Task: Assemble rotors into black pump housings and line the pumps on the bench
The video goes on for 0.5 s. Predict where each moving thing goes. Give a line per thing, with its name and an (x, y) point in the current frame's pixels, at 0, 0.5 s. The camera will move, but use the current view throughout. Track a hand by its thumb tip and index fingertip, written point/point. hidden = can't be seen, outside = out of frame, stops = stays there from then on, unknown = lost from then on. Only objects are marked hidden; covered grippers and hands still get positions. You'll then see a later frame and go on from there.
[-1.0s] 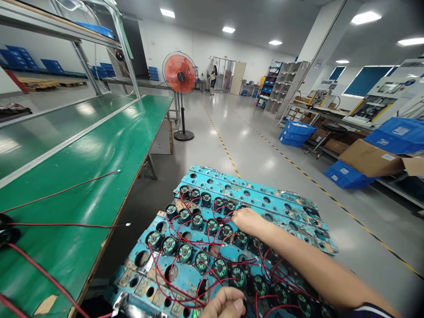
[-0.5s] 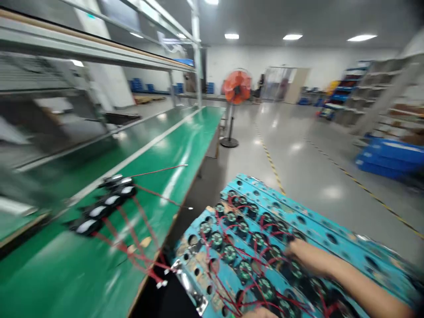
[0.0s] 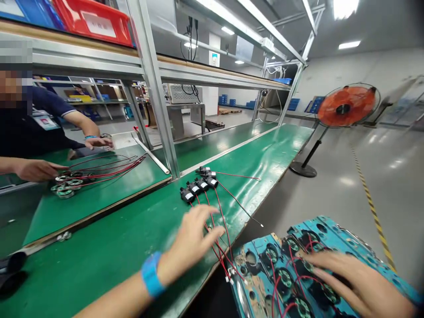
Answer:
left hand: (223, 232)/(219, 217) (193, 198)/(191, 183)

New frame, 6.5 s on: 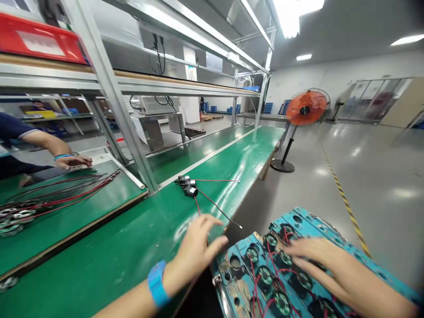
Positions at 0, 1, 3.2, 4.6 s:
small bunch of black pumps with red wires: (187, 185) (168, 190) hidden hidden
left hand: (225, 238)/(225, 227) (168, 205)/(175, 192) unknown
right hand: (292, 259)/(281, 246) (176, 190)/(177, 188) unknown

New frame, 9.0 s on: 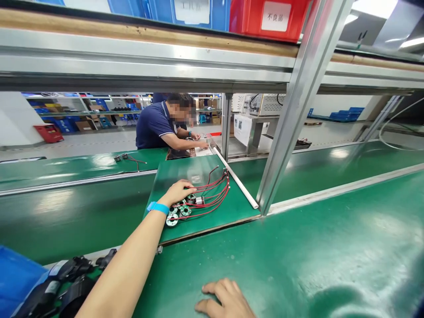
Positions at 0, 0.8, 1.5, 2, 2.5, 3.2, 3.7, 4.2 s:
black pump housing: hidden hidden (64, 309) (64, 309) (64, 309) (64, 309) outside outside
rotor with green board and red wires: hidden (172, 230) (178, 239) outside outside hidden hidden hidden
rotor with green board and red wires: hidden hidden hidden (179, 229) (179, 229) (179, 229) (182, 224) (173, 260)
left hand: (195, 190)/(193, 187) outside outside outside outside outside/(136, 279) outside/(162, 295) outside/(174, 286)
right hand: (203, 314)/(197, 304) outside/(195, 302) (180, 255)/(175, 234) outside outside outside (188, 229)/(190, 218) (190, 257)/(188, 251)

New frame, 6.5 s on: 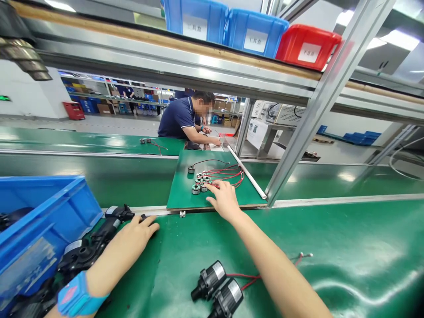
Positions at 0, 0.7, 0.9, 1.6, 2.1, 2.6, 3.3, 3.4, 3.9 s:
black pump housing: (143, 219) (195, 233) (198, 240) (196, 240) (201, 236) (203, 269) stops
black pump housing: (123, 240) (123, 240) (123, 240) (123, 240) (120, 246) (155, 245) (196, 228) (198, 227) (199, 233)
rotor with green board and red wires: (205, 185) (205, 223) (201, 231) (192, 234) hidden hidden hidden hidden hidden
rotor with green board and red wires: hidden (203, 186) (203, 186) (203, 186) (203, 186) (203, 186) (206, 193) (208, 203) (203, 226)
left hand: (148, 233)/(157, 229) (201, 239)/(200, 219) (203, 244)/(200, 221) (200, 247)/(206, 241) (131, 233)/(111, 237) (154, 265)/(162, 243) (201, 236)/(202, 222) (201, 237)/(202, 221) (204, 239)/(201, 215)
right hand: (208, 198)/(205, 186) (206, 233)/(206, 217) (202, 244)/(201, 226) (201, 243)/(194, 233) (211, 237)/(206, 229) (216, 214)/(213, 210) (205, 196)/(208, 189) (207, 208)/(207, 198) (204, 233)/(202, 218)

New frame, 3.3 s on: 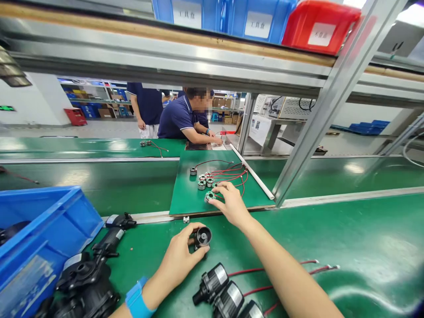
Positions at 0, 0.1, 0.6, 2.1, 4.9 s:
black pump housing: (201, 237) (203, 237) (204, 243) (201, 241) (332, 239)
rotor with green board and red wires: (210, 197) (212, 209) (209, 234) hidden hidden
left hand: (207, 244)/(207, 229) (207, 246)/(208, 228) (211, 248)/(206, 222) (208, 256)/(207, 233) (75, 291)/(117, 277)
right hand: (210, 201)/(211, 192) (211, 214)/(211, 203) (210, 242)/(207, 226) (210, 239)/(204, 232) (228, 195)/(226, 181)

